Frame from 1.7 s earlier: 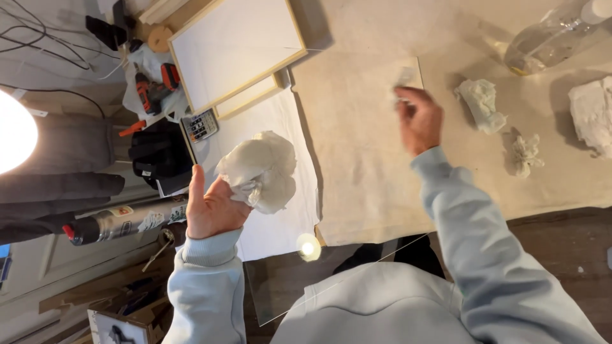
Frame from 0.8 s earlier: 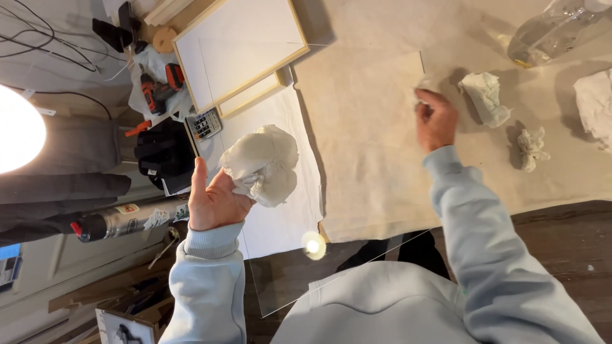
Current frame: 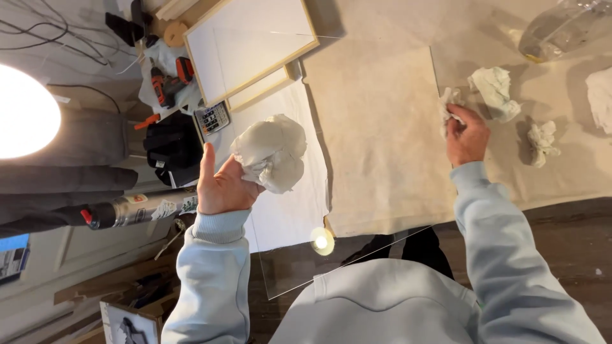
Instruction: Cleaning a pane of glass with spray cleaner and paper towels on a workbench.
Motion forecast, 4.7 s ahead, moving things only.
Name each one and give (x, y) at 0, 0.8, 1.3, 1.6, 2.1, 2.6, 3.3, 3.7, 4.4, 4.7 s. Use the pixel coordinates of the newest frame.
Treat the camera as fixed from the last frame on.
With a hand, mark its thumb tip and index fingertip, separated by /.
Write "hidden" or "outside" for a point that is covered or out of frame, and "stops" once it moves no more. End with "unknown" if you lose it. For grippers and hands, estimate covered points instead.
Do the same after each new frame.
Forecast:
clear glass pane: (342, 145) (340, 146) (345, 151) (345, 145) (344, 151) (339, 152) (349, 152) (347, 152) (352, 156) (349, 164)
crumpled white paper towel: (449, 105) (438, 112) (315, 122) (303, 134) (402, 137) (421, 140) (186, 268) (459, 155) (253, 270) (476, 190)
left hand: (205, 150)/(252, 139) (194, 147)/(244, 136) (203, 148)/(252, 136) (196, 143)/(244, 135) (198, 142)/(251, 131) (190, 144)/(245, 134) (202, 138)/(251, 127) (192, 139)/(247, 127) (204, 141)/(263, 133) (196, 147)/(255, 128)
right hand: (448, 122)/(445, 107) (432, 131)/(429, 116) (324, 150)/(315, 135) (341, 167)/(330, 146) (401, 158)/(397, 141) (417, 159)/(416, 140) (236, 281)/(219, 260) (458, 166)/(456, 150) (308, 293)/(302, 270) (490, 194)/(479, 179)

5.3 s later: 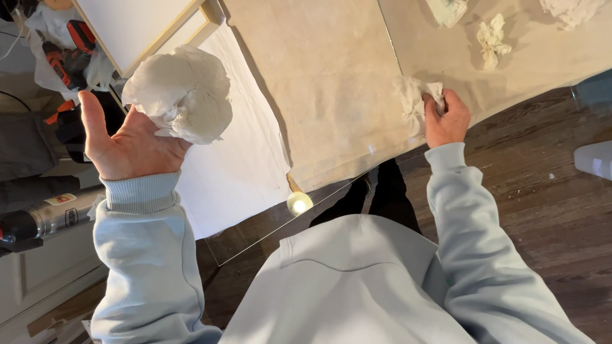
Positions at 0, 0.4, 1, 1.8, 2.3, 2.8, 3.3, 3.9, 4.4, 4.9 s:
clear glass pane: (285, 100) (285, 100) (280, 96) (290, 94) (296, 95) (288, 102) (298, 101) (284, 97) (288, 91) (282, 94)
large wad of paper towels: (180, 95) (180, 95) (180, 89) (182, 79) (193, 82) (181, 90) (188, 89) (187, 89) (197, 92) (184, 94)
crumpled white paper towel: (416, 99) (410, 98) (411, 89) (421, 106) (365, 154) (412, 121) (269, 195) (420, 125) (209, 294) (416, 131)
left hand: (81, 103)/(158, 82) (82, 103)/(159, 82) (74, 99)/(158, 71) (70, 93)/(169, 58) (71, 94)/(173, 56) (52, 102)/(161, 65) (58, 99)/(173, 66) (57, 98)/(170, 71) (77, 100)/(179, 77) (61, 110)/(173, 77)
right hand: (430, 99)/(432, 100) (426, 109)/(421, 96) (412, 106)/(412, 96) (422, 121)/(423, 105) (362, 168)/(359, 152) (406, 135)/(407, 118) (297, 227)/(280, 207) (428, 132)/(428, 117) (269, 279)/(251, 258) (433, 128)/(424, 115)

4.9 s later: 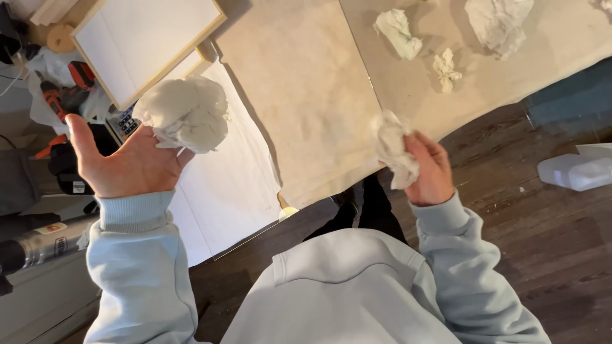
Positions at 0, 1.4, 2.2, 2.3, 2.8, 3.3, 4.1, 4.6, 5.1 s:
clear glass pane: (273, 113) (266, 112) (261, 109) (261, 106) (243, 92) (247, 82) (253, 105) (243, 91) (246, 95)
large wad of paper towels: (185, 113) (184, 112) (181, 111) (179, 108) (169, 104) (174, 97) (180, 118) (173, 111) (177, 113)
crumpled white paper towel: (393, 146) (409, 104) (396, 107) (386, 89) (347, 29) (390, 118) (345, 29) (348, 35) (337, 25)
left hand: (71, 126)/(175, 99) (78, 123)/(172, 88) (75, 121)/(169, 88) (75, 120)/(168, 88) (64, 111)/(160, 93) (74, 99)/(166, 92) (77, 126)/(170, 106) (69, 118)/(162, 100) (75, 125)/(166, 105)
right hand: (407, 142)/(399, 132) (410, 122)/(404, 105) (401, 123)/(399, 117) (389, 101)/(388, 92) (338, 42)/(338, 31) (377, 124)/(377, 112) (350, 38)/(349, 29) (343, 42)/(344, 30) (344, 36)/(338, 24)

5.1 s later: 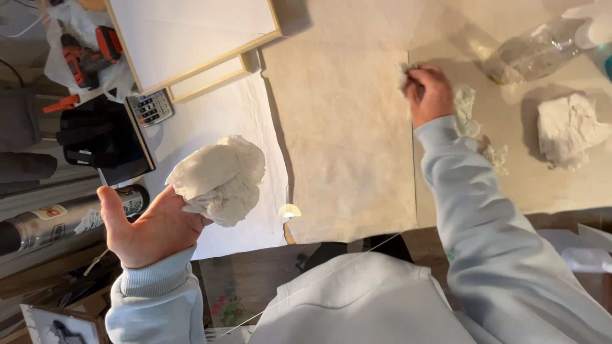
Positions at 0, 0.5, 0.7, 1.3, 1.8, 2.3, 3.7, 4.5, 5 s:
clear glass pane: (298, 172) (306, 166) (309, 167) (293, 172) (309, 183) (300, 193) (307, 232) (339, 210) (325, 197)
large wad of paper towels: (219, 180) (226, 178) (232, 175) (222, 178) (238, 182) (230, 188) (225, 202) (242, 201) (233, 192)
crumpled white paper towel: (407, 76) (284, 105) (341, 63) (235, 113) (354, 85) (252, 194) (293, 241) (335, 201) (345, 253)
left hand: (106, 195)/(208, 164) (115, 194)/(207, 167) (132, 190)/(214, 164) (131, 188)/(206, 173) (131, 187)/(226, 168) (112, 194)/(212, 178) (94, 208)/(194, 196) (127, 223)/(236, 176) (131, 213)/(223, 173)
right hand: (411, 90)/(409, 77) (319, 105)/(311, 101) (338, 95)/(337, 86) (247, 122)/(231, 110) (349, 112)/(351, 100) (284, 199)/(280, 190) (303, 265)/(294, 255) (353, 220)/(352, 208) (358, 254)/(360, 245)

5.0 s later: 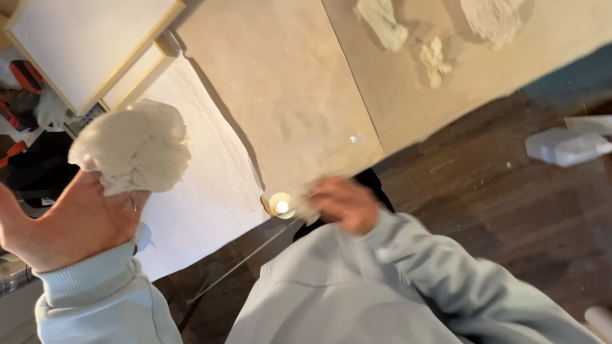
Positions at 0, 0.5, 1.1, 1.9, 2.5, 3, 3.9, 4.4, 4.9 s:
clear glass pane: (244, 134) (245, 123) (238, 132) (219, 120) (217, 121) (216, 133) (217, 123) (220, 130) (154, 135)
large wad of paper towels: (134, 148) (144, 138) (132, 155) (148, 151) (157, 142) (151, 155) (90, 158) (93, 174) outside
crumpled white paper towel: (306, 201) (348, 69) (333, 94) outside outside outside hidden outside outside
left hand: (3, 184)/(117, 131) (15, 171)/(126, 129) (49, 161)/(100, 135) (26, 186)/(116, 145) (51, 165)/(137, 134) (39, 166)/(135, 135) (59, 169)/(55, 149) (90, 178)/(59, 162) (11, 218)/outside
right hand: (321, 198)/(317, 188) (367, 123)/(364, 107) (357, 142)/(355, 128) (209, 30)/(195, 14) (163, 26)/(149, 5) (144, 67)/(140, 73) (486, 131)/(486, 115) (514, 95)/(513, 72) (514, 96)/(513, 79)

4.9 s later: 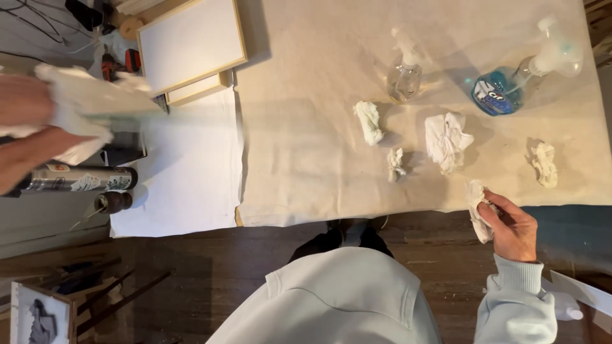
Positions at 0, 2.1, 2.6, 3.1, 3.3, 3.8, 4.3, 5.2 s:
clear glass pane: (196, 124) (158, 167) (184, 161) (191, 146) (199, 141) stops
large wad of paper towels: (88, 110) (102, 141) (86, 143) (133, 150) (143, 144) (145, 146) (144, 142) (128, 147)
crumpled white paper towel: (479, 210) (422, 156) stops
blue spray bottle: (507, 86) (507, 86) (507, 86) (476, 108) (406, 135) (325, 168) (399, 201) (451, 229)
left hand: (84, 138)/(76, 116) (139, 185)/(65, 117) (69, 158)/(83, 130) (126, 159)/(124, 139) (139, 153)/(136, 135) (130, 155)/(132, 146) (123, 159)/(137, 135) (79, 149)/(123, 131)

